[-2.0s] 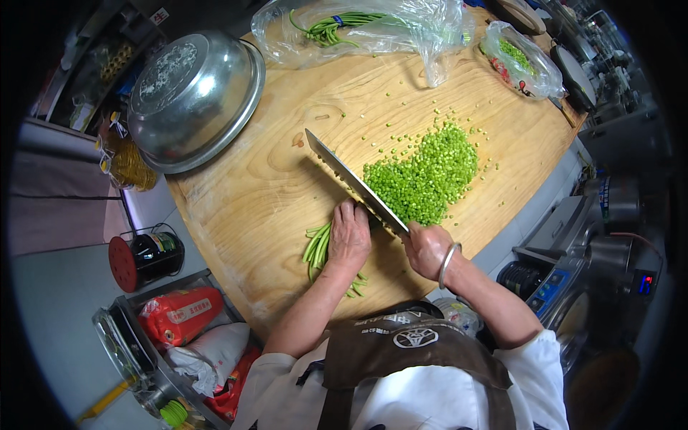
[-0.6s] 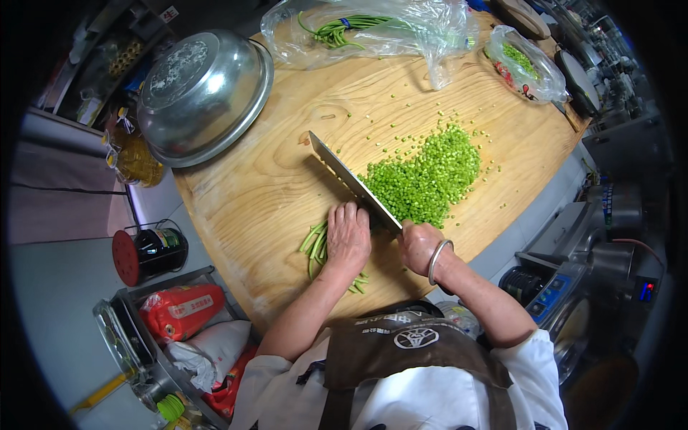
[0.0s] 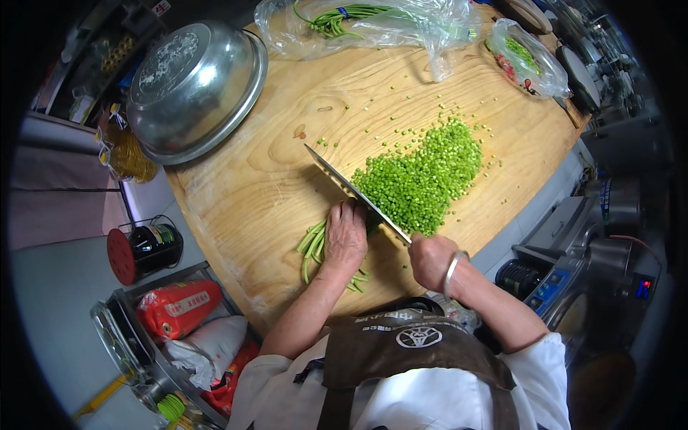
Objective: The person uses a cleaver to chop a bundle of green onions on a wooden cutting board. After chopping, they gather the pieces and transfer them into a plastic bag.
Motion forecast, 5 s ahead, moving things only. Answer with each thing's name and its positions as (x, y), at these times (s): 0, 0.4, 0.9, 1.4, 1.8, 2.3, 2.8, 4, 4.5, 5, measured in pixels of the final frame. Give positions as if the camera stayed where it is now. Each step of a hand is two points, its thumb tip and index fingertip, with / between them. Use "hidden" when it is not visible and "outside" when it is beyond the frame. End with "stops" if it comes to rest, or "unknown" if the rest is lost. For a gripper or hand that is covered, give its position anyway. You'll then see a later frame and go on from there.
steel cleaver: (358, 195) (357, 192) (354, 184) (343, 187) (347, 183) (353, 203) (353, 199) (347, 201) stops
right hand: (410, 251)/(417, 250) (412, 249)/(421, 250) (405, 246)/(412, 243) (399, 243)/(400, 240) (397, 240)/(403, 238) (409, 256)/(417, 255) stops

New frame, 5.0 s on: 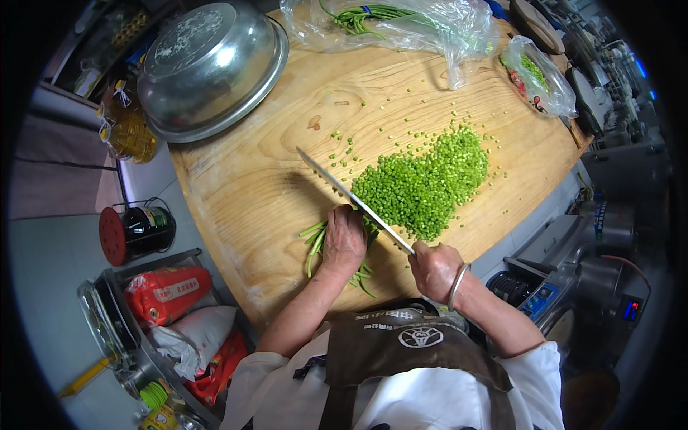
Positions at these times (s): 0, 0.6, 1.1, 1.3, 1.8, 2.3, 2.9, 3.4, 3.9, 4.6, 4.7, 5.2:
steel cleaver: (356, 200) (347, 188) (332, 180) (342, 171) (337, 175) (336, 177) (336, 179) (338, 179) (358, 206) (358, 203) (359, 208) (359, 195)
left hand: (359, 224)/(358, 217) (355, 221)/(355, 215) (352, 218)/(354, 207) (361, 219)/(357, 208) (357, 234)/(349, 206) (361, 228)/(350, 203) (356, 224)/(356, 217) (355, 226)/(355, 220) (356, 227)/(360, 216) (356, 228)/(356, 218) stops
right hand: (411, 258)/(418, 258) (403, 247)/(402, 243) (383, 233)/(384, 231) (391, 227)/(388, 224) (388, 228)/(387, 225) (387, 231)/(387, 227) (390, 235)/(390, 231) (388, 234)/(389, 231) (411, 271)/(416, 268) (404, 267)/(413, 267) (404, 273)/(413, 272) (401, 263)/(407, 261)

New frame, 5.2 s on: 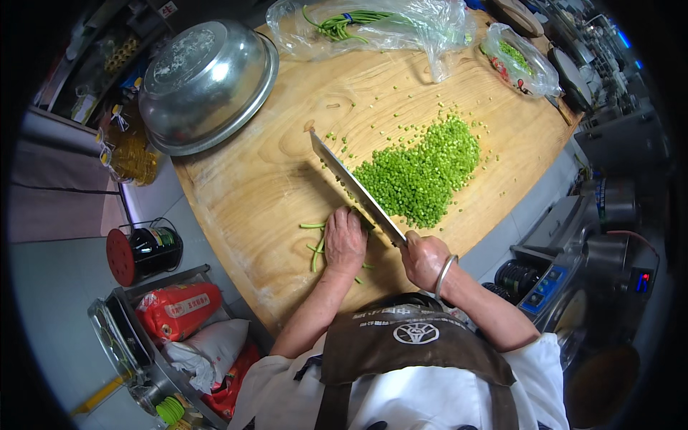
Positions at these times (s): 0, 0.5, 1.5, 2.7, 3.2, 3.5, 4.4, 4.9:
steel cleaver: (357, 189) (347, 191) (349, 204) (346, 205) (346, 198) (347, 211) (339, 197) (348, 214)
left hand: (359, 223)/(355, 214) (359, 227)/(356, 219) (356, 225)/(354, 218) (351, 227)/(350, 220) (353, 233)/(350, 223) stops
right hand: (404, 250)/(409, 248) (395, 251)/(400, 247) (400, 263)/(408, 261) (398, 261)/(407, 260) (395, 255)/(398, 251) (400, 267)/(408, 265) (387, 253)/(392, 250) (401, 274)/(409, 270)

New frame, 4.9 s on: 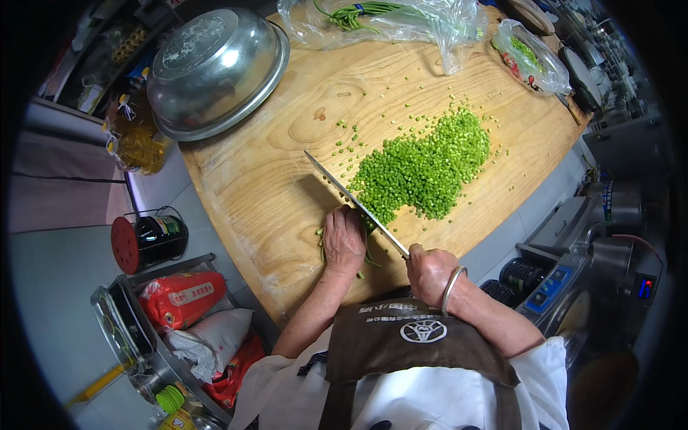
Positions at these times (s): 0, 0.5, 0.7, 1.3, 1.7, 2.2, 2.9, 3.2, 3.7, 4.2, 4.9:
steel cleaver: (357, 202) (355, 190) (356, 205) (342, 182) (341, 180) (340, 179) (340, 179) (340, 181) (338, 182) (335, 186) (349, 193)
bundle of green onion stalks: (347, 232) (348, 232) (349, 233) (349, 234) (352, 238) (346, 232) (345, 231) (345, 230) (352, 232) (349, 226) (363, 222)
left hand: (357, 222)/(355, 212) (356, 223)/(353, 214) (358, 222)/(356, 212) (356, 222)/(353, 219) (350, 221)/(346, 215) (384, 269)/(384, 264) (354, 272)/(362, 262) (343, 261)/(355, 251) (361, 242)/(343, 212) (351, 234)/(341, 217) (371, 223)/(355, 208)
right hand: (408, 264)/(417, 261) (402, 253)/(410, 253) (407, 266)/(415, 263) (387, 241)/(393, 239) (384, 237)/(390, 234) (386, 237)/(389, 232) (386, 237)/(390, 235) (385, 239)/(390, 236) (384, 240)/(390, 237) (383, 243)/(384, 237) (401, 236)/(398, 230)

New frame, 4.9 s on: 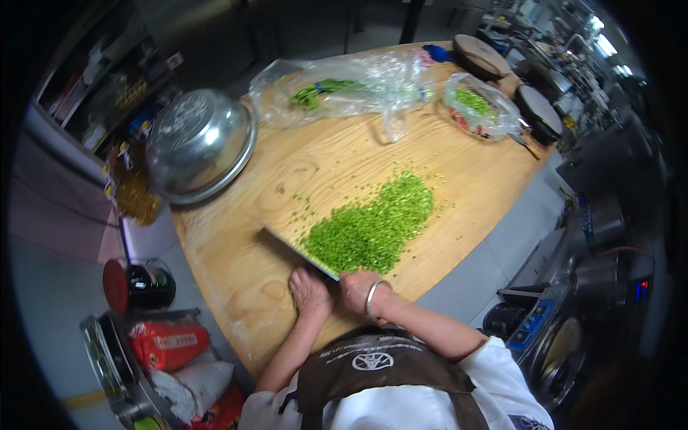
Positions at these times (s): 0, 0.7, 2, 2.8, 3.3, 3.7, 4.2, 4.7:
steel cleaver: (302, 255) (307, 245) (317, 261) (314, 258) (311, 256) (315, 265) (310, 249) (310, 267)
right hand: (347, 290)/(347, 285) (353, 284)/(357, 281) (368, 304)/(376, 302) (363, 299)/(371, 298) (356, 295)/(360, 292) (366, 307)/(373, 305) (356, 294)/(360, 290) (362, 304)/(369, 303)

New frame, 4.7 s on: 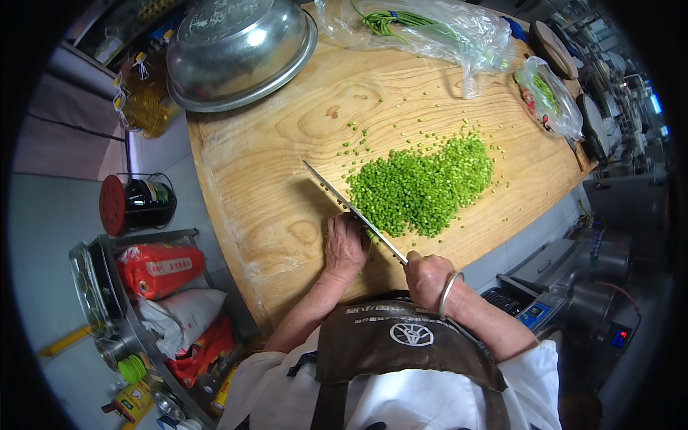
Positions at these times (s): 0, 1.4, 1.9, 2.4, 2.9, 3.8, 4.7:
steel cleaver: (355, 211) (350, 215) (354, 213) (345, 196) (344, 213) (348, 224) (346, 225)
bundle of green onion stalks: (357, 233) (357, 239) (357, 237) (357, 238) (355, 243) stops
left hand: (361, 231)/(360, 221) (359, 237)/(357, 225) (357, 236)/(356, 225) (358, 237)/(356, 229) (358, 239)/(356, 230) (355, 244)/(355, 230) (357, 246)/(354, 237)
right hand: (405, 267)/(413, 267) (409, 268)/(413, 264) (407, 267)/(415, 268) (391, 251)/(398, 252) (400, 266)/(402, 262) (408, 277)/(413, 274) (405, 277)/(408, 273)

